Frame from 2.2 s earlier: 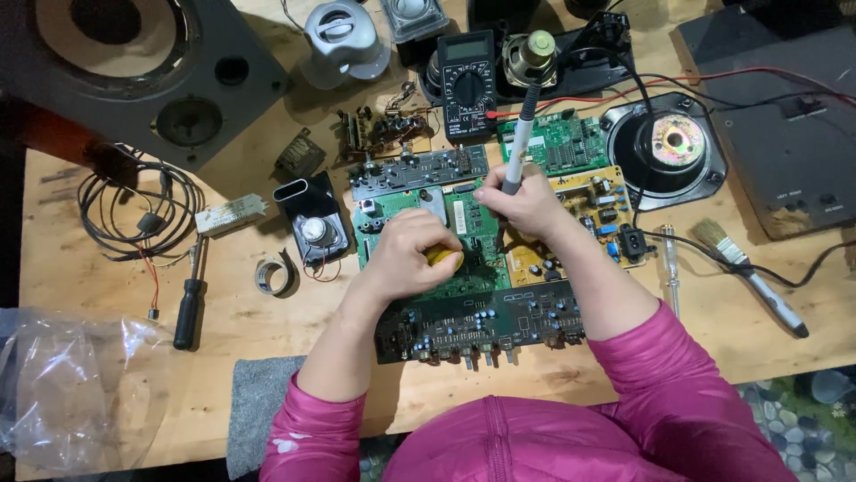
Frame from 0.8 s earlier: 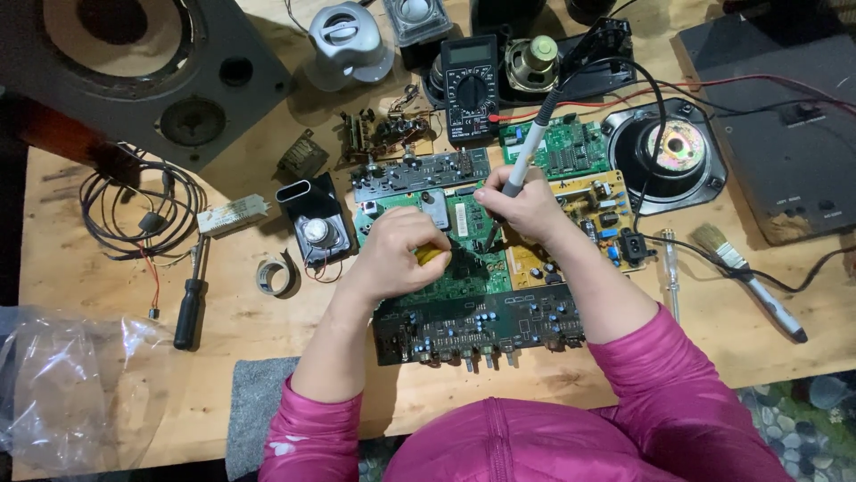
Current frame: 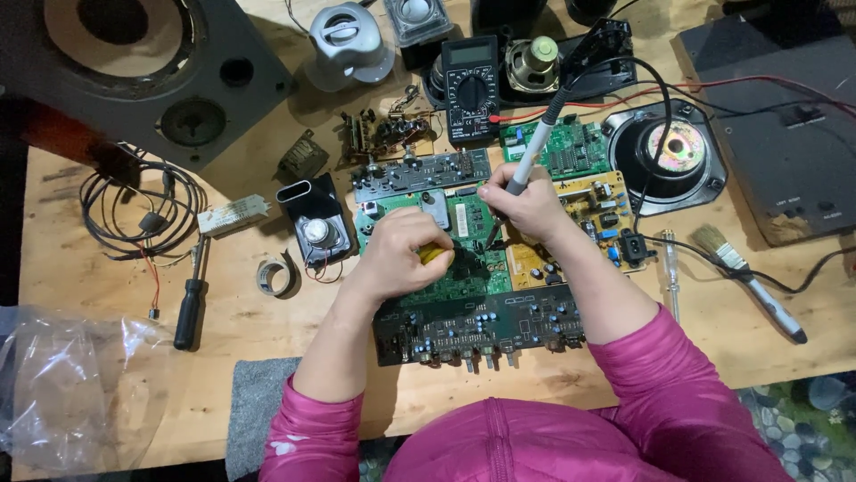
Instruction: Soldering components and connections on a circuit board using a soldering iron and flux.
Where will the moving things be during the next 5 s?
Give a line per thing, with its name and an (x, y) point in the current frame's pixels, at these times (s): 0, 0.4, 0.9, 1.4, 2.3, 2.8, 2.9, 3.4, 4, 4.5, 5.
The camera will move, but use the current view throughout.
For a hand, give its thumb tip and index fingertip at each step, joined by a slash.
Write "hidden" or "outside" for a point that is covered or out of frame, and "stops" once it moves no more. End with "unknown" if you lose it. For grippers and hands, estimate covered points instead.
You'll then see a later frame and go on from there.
grey and white soldering iron: (528, 159) (552, 158) (546, 164) (541, 166) (525, 172) (534, 168) (534, 169) (531, 173) stops
small yellow solder spool: (432, 253) (421, 248) (422, 248) (423, 249) (425, 256) (405, 252) (404, 251) (406, 248) (411, 251) stops
left hand: (451, 251)/(449, 251) (437, 244)/(437, 244) (438, 242)/(440, 242) (438, 243)/(439, 243) (438, 253)/(440, 256) (420, 249)/(419, 248) (419, 247)/(419, 245) (418, 243)/(421, 242) (423, 246)/(426, 246) stops
right hand: (481, 188)/(492, 201) (494, 172)/(502, 192) (484, 184)/(493, 200) (480, 186)/(491, 203) (472, 208)/(481, 219) (474, 199)/(481, 209) (472, 200)/(480, 209) (469, 201)/(475, 210) (471, 198)/(477, 208) (470, 206)/(476, 214) (469, 205)/(475, 212)

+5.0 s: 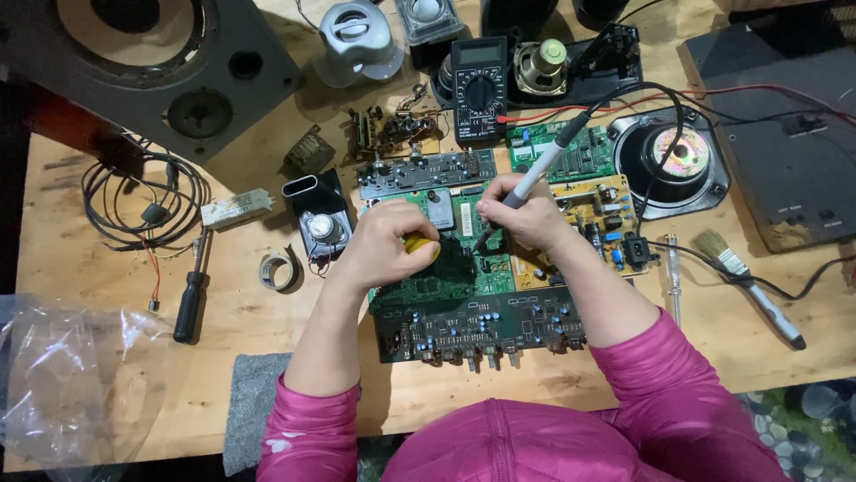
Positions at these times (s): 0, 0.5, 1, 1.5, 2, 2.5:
grey and white soldering iron: (531, 175) (530, 177) (537, 173) (541, 167) (550, 180) (538, 197)
small yellow solder spool: (421, 246) (423, 247) (403, 242) (402, 240) (394, 243) (381, 260)
left hand: (434, 244)/(435, 243) (439, 246)/(439, 245) (416, 237)/(416, 237) (415, 237)/(416, 234) (406, 232)/(407, 232) (390, 248)/(393, 247)
right hand: (475, 204)/(480, 212) (474, 206)/(481, 214) (476, 197)/(482, 207) (478, 194)/(488, 195) (494, 187)/(496, 195) (472, 226)/(478, 225)

